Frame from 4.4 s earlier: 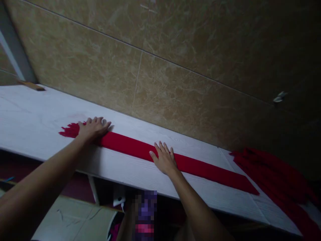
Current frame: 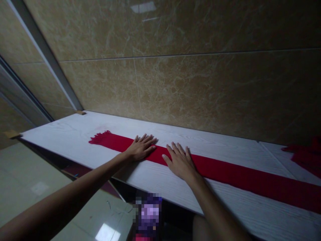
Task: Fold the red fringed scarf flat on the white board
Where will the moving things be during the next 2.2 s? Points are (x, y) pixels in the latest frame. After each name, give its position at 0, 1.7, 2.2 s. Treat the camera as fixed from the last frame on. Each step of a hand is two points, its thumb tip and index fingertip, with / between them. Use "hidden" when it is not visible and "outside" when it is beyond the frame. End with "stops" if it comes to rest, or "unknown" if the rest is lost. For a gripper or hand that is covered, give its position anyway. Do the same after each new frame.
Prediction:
right hand: (164, 156)/(168, 145) (252, 166)/(248, 147) (151, 146)/(157, 139)

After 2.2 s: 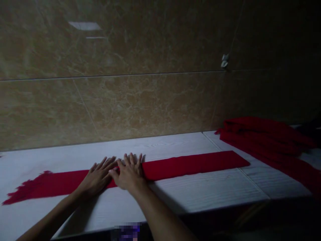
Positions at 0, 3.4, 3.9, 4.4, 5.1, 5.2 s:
red fringed scarf: (149, 171) (152, 153) (159, 151) (150, 152) (152, 153) (153, 152)
left hand: (113, 170)/(119, 161) (93, 152)/(91, 150) (147, 146)/(147, 140) (156, 153)/(155, 144) stops
right hand: (111, 169)/(120, 158) (212, 149)/(209, 146) (208, 139)/(210, 140) unknown

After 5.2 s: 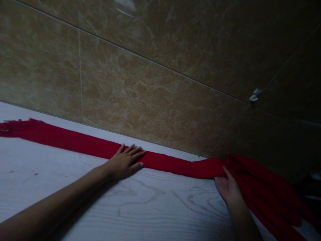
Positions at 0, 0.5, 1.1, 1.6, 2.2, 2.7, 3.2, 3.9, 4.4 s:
right hand: (219, 166)/(218, 166) (219, 163)/(214, 159) (225, 165)/(219, 160) (210, 165)/(208, 161) (215, 167)/(211, 163) (212, 152)/(204, 147) outside/(114, 195) (160, 153)/(159, 146) (174, 150)/(168, 151)

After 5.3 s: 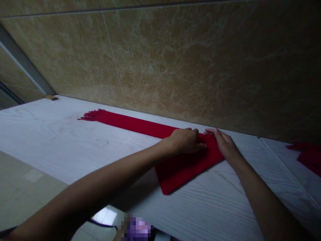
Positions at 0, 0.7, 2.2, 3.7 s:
left hand: (205, 146)/(194, 138) (169, 166)/(165, 161) (168, 164)/(162, 155) (199, 159)/(199, 145)
right hand: (214, 127)/(204, 132) (221, 125)/(213, 127) unknown

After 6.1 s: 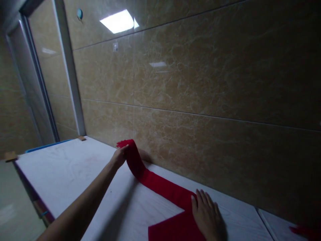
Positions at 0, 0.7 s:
red fringed scarf: (168, 190) (174, 194)
left hand: (133, 142)/(135, 141) outside/(184, 237)

